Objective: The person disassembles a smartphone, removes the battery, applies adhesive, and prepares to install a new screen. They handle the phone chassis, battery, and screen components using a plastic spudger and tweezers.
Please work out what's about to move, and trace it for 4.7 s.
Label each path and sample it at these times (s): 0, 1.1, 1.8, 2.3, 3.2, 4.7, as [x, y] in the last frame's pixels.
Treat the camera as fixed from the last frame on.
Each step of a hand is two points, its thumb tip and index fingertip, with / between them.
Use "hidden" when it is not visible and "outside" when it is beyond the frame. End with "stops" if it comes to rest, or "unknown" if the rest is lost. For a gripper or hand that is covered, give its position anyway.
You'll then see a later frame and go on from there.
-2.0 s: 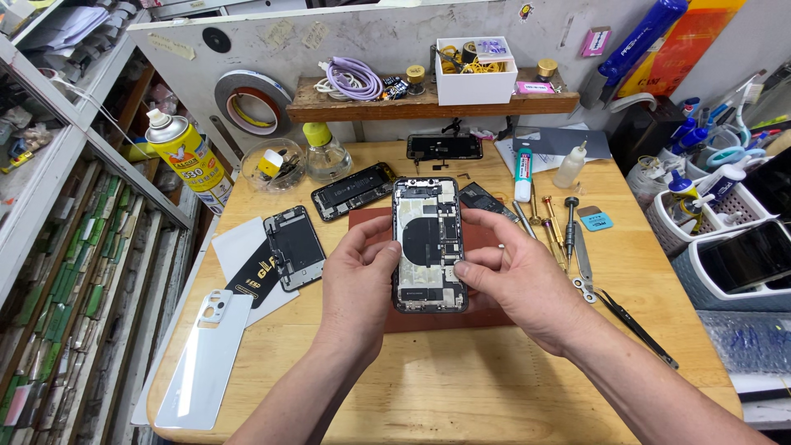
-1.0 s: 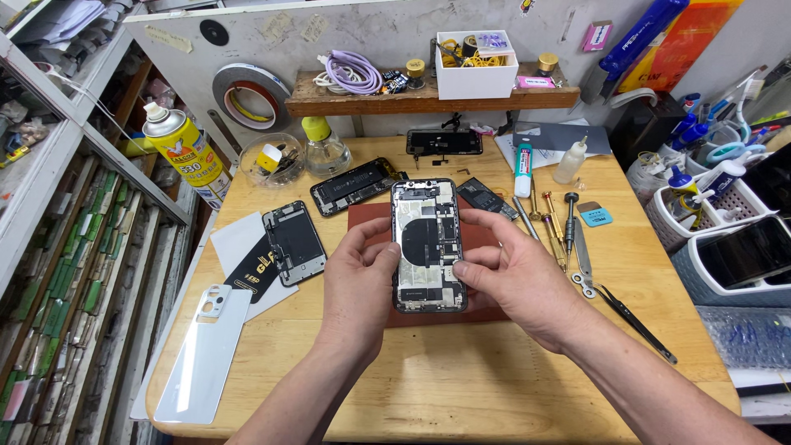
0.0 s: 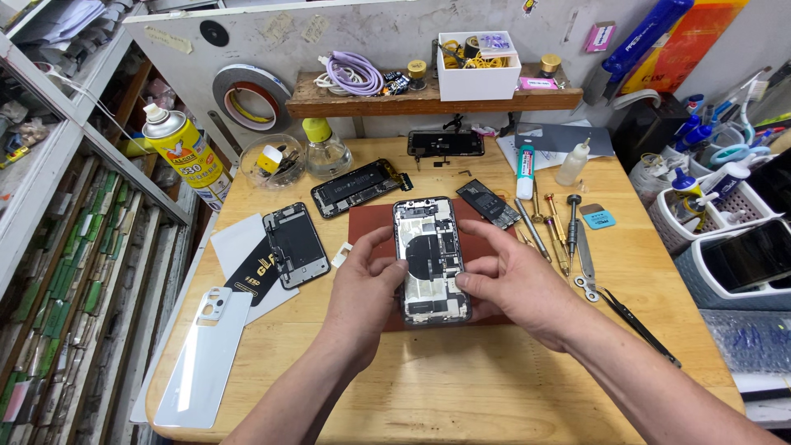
open smartphone chassis: [431, 262] [437, 268] [415, 272] [407, 280] [427, 293] [427, 293]
bubble wrap sleeve: [748, 340] [748, 340] [748, 340] [748, 340] [748, 340] [722, 244]
left hand: [403, 263]/[389, 234] [317, 277]/[321, 286] [311, 302]/[315, 304] [362, 292]/[365, 296] [388, 281]/[388, 288] [578, 253]/[569, 248]
right hand: [459, 275]/[463, 229] [454, 260]/[465, 223] [442, 308]/[429, 228] [445, 312]/[426, 236] [483, 256]/[482, 243] [666, 268]/[665, 253]

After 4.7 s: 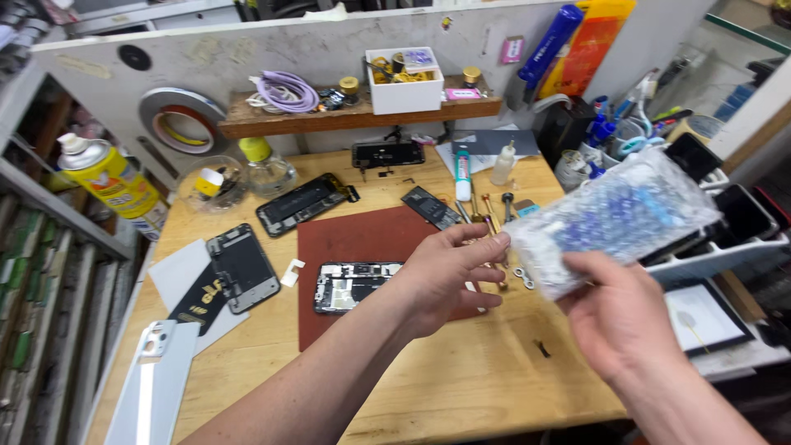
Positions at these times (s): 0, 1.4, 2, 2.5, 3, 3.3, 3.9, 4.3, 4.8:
open smartphone chassis: [368, 287] [368, 287] [368, 287] [368, 287] [368, 287] [368, 287] [368, 287] [344, 285] [427, 285]
replacement phone screen: [614, 222] [427, 240] [476, 226] [504, 248] [401, 259] [385, 241] [314, 227] [278, 245] [326, 278]
bubble wrap sleeve: [612, 222] [367, 253] [332, 257] [358, 270] [462, 320] [459, 280] [551, 196] [559, 214] [559, 214]
blue protective film: hidden [444, 235] [488, 223] [510, 239] [405, 249] [387, 232] [314, 219] [277, 237] [325, 270]
left hand: [501, 243]/[496, 240] [294, 247]/[313, 244] [263, 246]/[273, 231] [295, 211]/[312, 200] [396, 237]/[406, 236] [381, 223]/[389, 213] [281, 209]/[311, 209] [241, 233]/[264, 228] [289, 262]/[310, 258]
right hand: [577, 250]/[578, 237] [488, 217]/[473, 224] [534, 189]/[523, 189] [518, 173]/[504, 176] [420, 183]/[410, 191] [456, 255]/[445, 240] [544, 199]/[560, 165] [365, 320]/[356, 248] [421, 294]/[449, 244]

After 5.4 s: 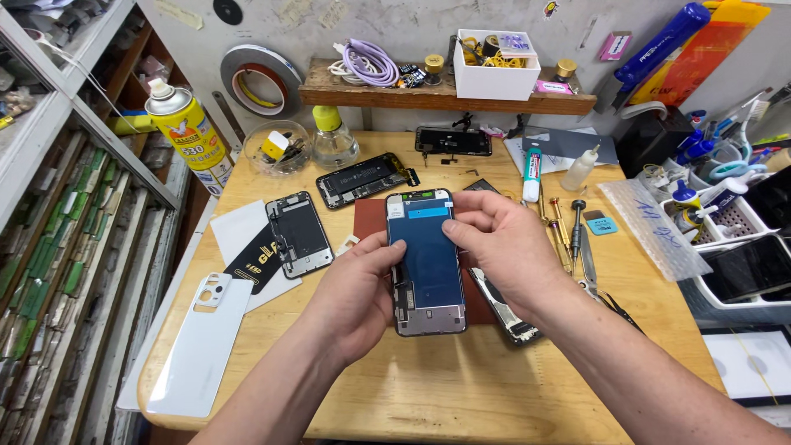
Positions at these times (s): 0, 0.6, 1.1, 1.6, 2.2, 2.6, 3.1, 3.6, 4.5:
replacement phone screen: [425, 262] [437, 255] [441, 254] [436, 260] [433, 264] [433, 268] [430, 271] [428, 278] [433, 276]
blue protective film: [426, 255] [438, 248] [442, 247] [438, 252] [436, 257] [436, 260] [434, 263] stops
left hand: [399, 239]/[416, 234] [427, 269]/[403, 232] [406, 261]/[392, 232] [418, 246]/[402, 228] [410, 243]/[422, 238] [417, 246]/[428, 243] [415, 248]/[427, 247] [414, 257]/[427, 252] [416, 255]/[427, 253]
right hand: [447, 224]/[443, 202] [467, 218]/[464, 202] [474, 219]/[470, 204] [464, 223]/[460, 207] [458, 226]/[467, 188] [461, 223]/[460, 174] [458, 229]/[457, 182] [459, 233]/[454, 189] [458, 233]/[460, 189]

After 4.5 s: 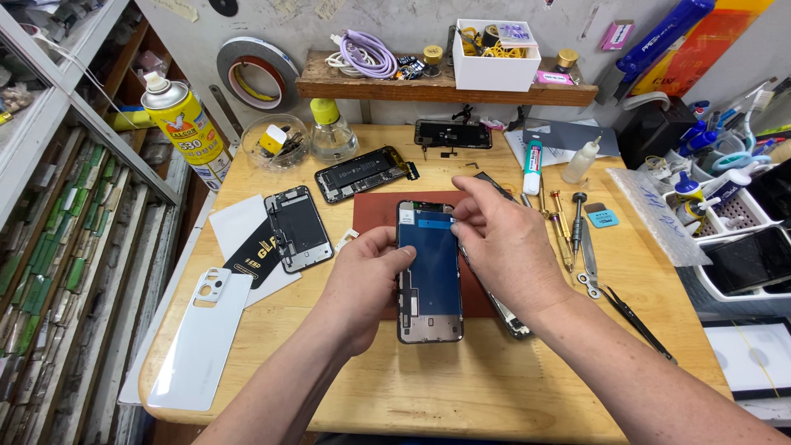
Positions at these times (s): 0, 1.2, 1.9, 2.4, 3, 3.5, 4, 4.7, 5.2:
replacement phone screen: [429, 271] [430, 269] [432, 261] [436, 256] [417, 254] [378, 241] [384, 247] [400, 245] [403, 232]
blue protective film: [431, 263] [434, 262] [436, 256] [439, 258] [435, 254] [426, 258] [554, 204] [649, 213] [659, 220]
left hand: [412, 249]/[422, 247] [420, 251]/[428, 246] [420, 240]/[428, 235] [396, 223]/[417, 227] [391, 226]/[404, 225] [367, 232]/[362, 221] [359, 226]/[365, 225] [372, 225]/[385, 228] [373, 239]/[380, 234]
right hand: [454, 226]/[456, 182] [463, 224]/[462, 186] [452, 229]/[448, 218] [445, 233]/[445, 226] [462, 224]/[454, 222] [466, 263]/[454, 256] [603, 201]/[601, 197] [646, 238]/[680, 231] [450, 251]/[438, 241]

